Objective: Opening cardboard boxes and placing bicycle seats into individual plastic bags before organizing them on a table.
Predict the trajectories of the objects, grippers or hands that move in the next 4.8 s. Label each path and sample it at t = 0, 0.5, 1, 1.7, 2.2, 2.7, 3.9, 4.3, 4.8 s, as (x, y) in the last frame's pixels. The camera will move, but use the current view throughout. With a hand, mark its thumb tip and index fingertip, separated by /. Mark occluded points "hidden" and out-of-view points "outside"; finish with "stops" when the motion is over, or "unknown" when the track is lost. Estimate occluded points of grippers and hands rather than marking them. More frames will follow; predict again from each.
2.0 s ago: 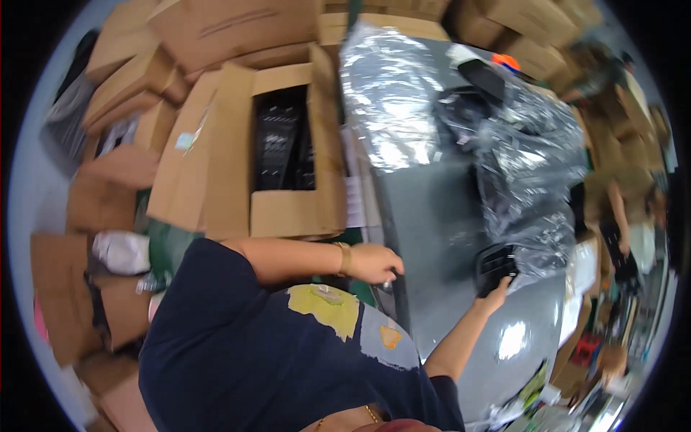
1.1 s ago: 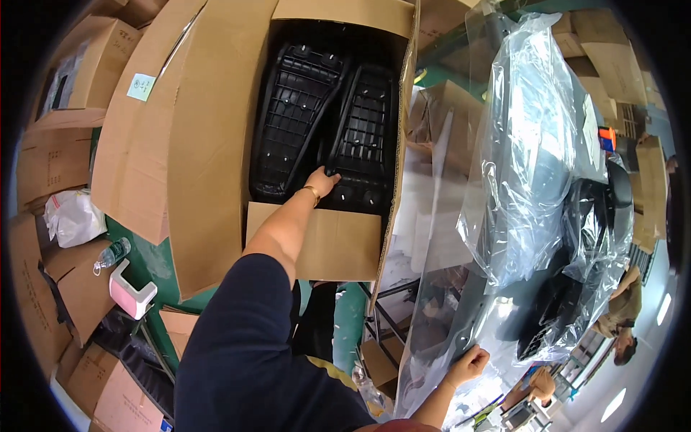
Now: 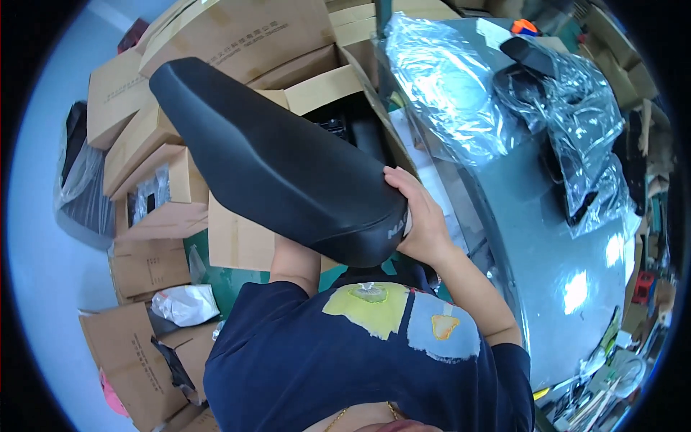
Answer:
black bicycle seat: (286, 167) (277, 66) (510, 276) (530, 259) (547, 225) (536, 218) (536, 218) (513, 252) (530, 251)
clear plastic bag: (445, 92) (445, 92) (445, 92) (454, 93) (469, 100) (454, 112) (465, 110) (499, 136) (509, 126)
left hand: (292, 140)/(309, 130) (286, 94)/(311, 83) (524, 274)/(532, 264) (458, 100)/(460, 104) (487, 159)/(482, 154) (411, 151)/(411, 162) (468, 166)/(455, 170) (492, 200)/(484, 198) (519, 190)/(523, 179)
right hand: (379, 232)/(390, 178) (502, 235)/(514, 216) (525, 300)/(535, 275) (548, 282)/(543, 281) (531, 201)/(545, 166) (515, 115)/(513, 114) (527, 166)/(522, 171) (522, 345)/(525, 340) (510, 344)/(515, 324)

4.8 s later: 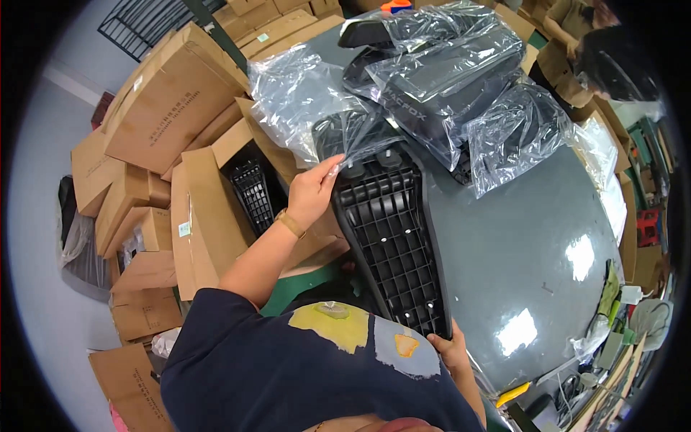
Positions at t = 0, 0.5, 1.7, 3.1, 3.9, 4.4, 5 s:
black bicycle seat: (383, 227) (292, 231) (544, 280) hidden hidden hidden (551, 211)
black bicycle seat: (254, 197) (254, 197) (254, 197) (263, 199) (259, 196) (279, 188) (247, 195)
clear plastic bag: (324, 113) (234, 158) (549, 260) hidden hidden hidden (559, 198)
left hand: (337, 168)/(342, 156) (271, 215)/(281, 200) outside (287, 227)/(280, 224) (275, 212)/(274, 217) (283, 216)/(277, 222) (253, 209)/(263, 207)
right hand: (427, 339)/(436, 315) (380, 326)/(391, 298) (454, 362)/(477, 348) (411, 221)/(413, 233) (410, 213)/(410, 227) (300, 262)/(299, 260) (263, 208)/(273, 190)

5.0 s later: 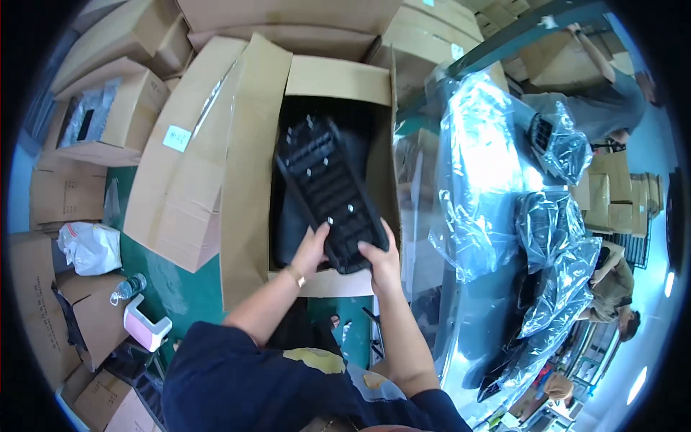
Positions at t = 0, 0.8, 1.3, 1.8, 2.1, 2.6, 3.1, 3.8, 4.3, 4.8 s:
black bicycle seat: (331, 194) (448, 360) (456, 392) (457, 367) (454, 339) (456, 338) (479, 345) (479, 345) (474, 338) (445, 312)
clear plastic bag: (477, 173) (477, 173) (477, 173) (477, 173) (478, 178) (476, 171) (519, 228) (530, 221) (471, 198) (482, 195)
left hand: (325, 217)/(330, 213) (444, 300)/(466, 291) (455, 364)/(461, 362) (465, 318)/(460, 323) (470, 252)/(468, 244) (487, 218)/(475, 213) (515, 286)/(509, 282) (434, 216)/(450, 219) (469, 309)/(454, 275) (450, 248)/(436, 237)
right hand: (364, 253)/(378, 227) (431, 408)/(450, 403) (432, 426)/(449, 411) (458, 379)/(455, 381) (468, 364)/(467, 364) (477, 360)/(476, 360) (498, 351)/(523, 337) (597, 274)/(600, 263) (499, 278)/(498, 274) (502, 274)/(491, 273)

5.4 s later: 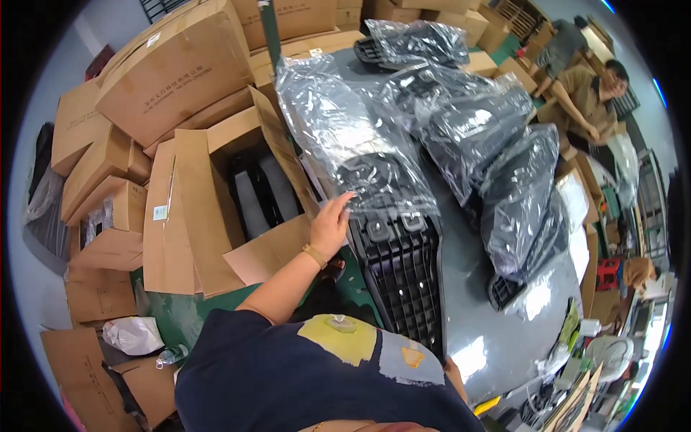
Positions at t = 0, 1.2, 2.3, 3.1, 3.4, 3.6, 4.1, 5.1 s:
black bicycle seat: (397, 254) (383, 276) (543, 348) (533, 317) stops
black bicycle seat: (279, 189) (279, 189) (279, 189) (279, 189) (279, 189) (279, 191) (266, 176) (231, 227)
clear plastic bag: (356, 146) (370, 240) (549, 349) (543, 308) stops
left hand: (347, 213)/(349, 204) (397, 272)/(385, 268) (456, 415)/(462, 409) (273, 251)/(273, 253) (270, 225)/(269, 228) (293, 229)/(285, 235) (267, 190)/(280, 197) (236, 263)/(268, 254)
right hand: (430, 360)/(435, 363) (417, 360)/(417, 342) (454, 369)/(457, 359) (502, 324)/(496, 323) (403, 260)/(408, 265) (396, 250)/(407, 256) (394, 248)/(410, 256) (256, 239)/(265, 221)

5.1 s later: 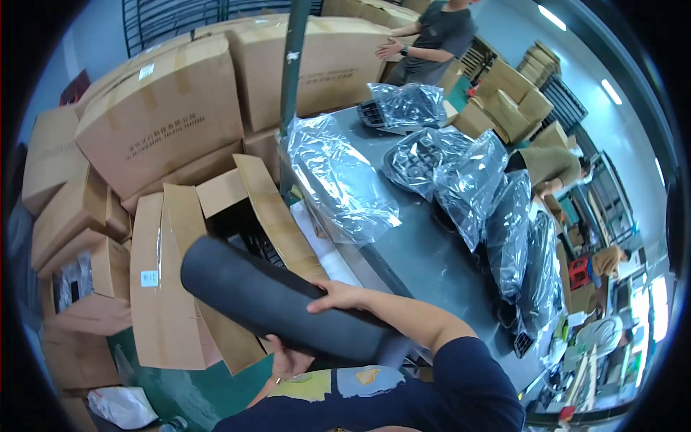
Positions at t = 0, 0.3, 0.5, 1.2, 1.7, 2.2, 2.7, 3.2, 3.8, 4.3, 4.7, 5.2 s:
black bicycle seat: (292, 302) (335, 310) (354, 321) (392, 309) (386, 307) (379, 306) (381, 310) (421, 303) (436, 309) (439, 279) (431, 262) (431, 262)
clear plastic bag: (340, 178) (340, 178) (340, 178) (340, 178) (340, 178) (340, 178) (340, 178) (340, 178) (339, 181) (339, 168) (353, 184) (370, 187)
left hand: (287, 338)/(311, 323) (249, 316)/(286, 300) (237, 280)/(265, 272) (314, 306)/(302, 298) (320, 309)/(306, 300) (318, 314)/(305, 304) (306, 299)/(299, 298) (346, 266)/(336, 263) (374, 233)/(364, 227) (345, 197)/(344, 200) (343, 212)/(347, 220) (347, 225)/(338, 234)
right hand: (310, 311)/(304, 290) (374, 342)/(370, 305) (406, 358)/(401, 316) (373, 320)/(385, 271) (374, 283)/(381, 270) (372, 305)/(380, 274) (395, 343)/(398, 304) (450, 321)/(448, 294) (478, 337)/(471, 323) (475, 281)/(477, 261) (403, 220)/(405, 219) (405, 180)/(412, 177)

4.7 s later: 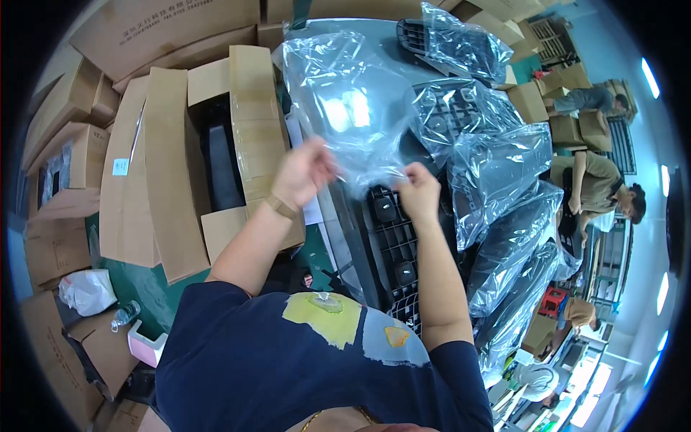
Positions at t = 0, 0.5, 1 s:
left hand: (318, 143)/(319, 154) (319, 159)/(304, 166) (371, 220)/(352, 214)
right hand: (396, 176)/(399, 175) (413, 133)/(426, 133) (418, 186)/(421, 191)

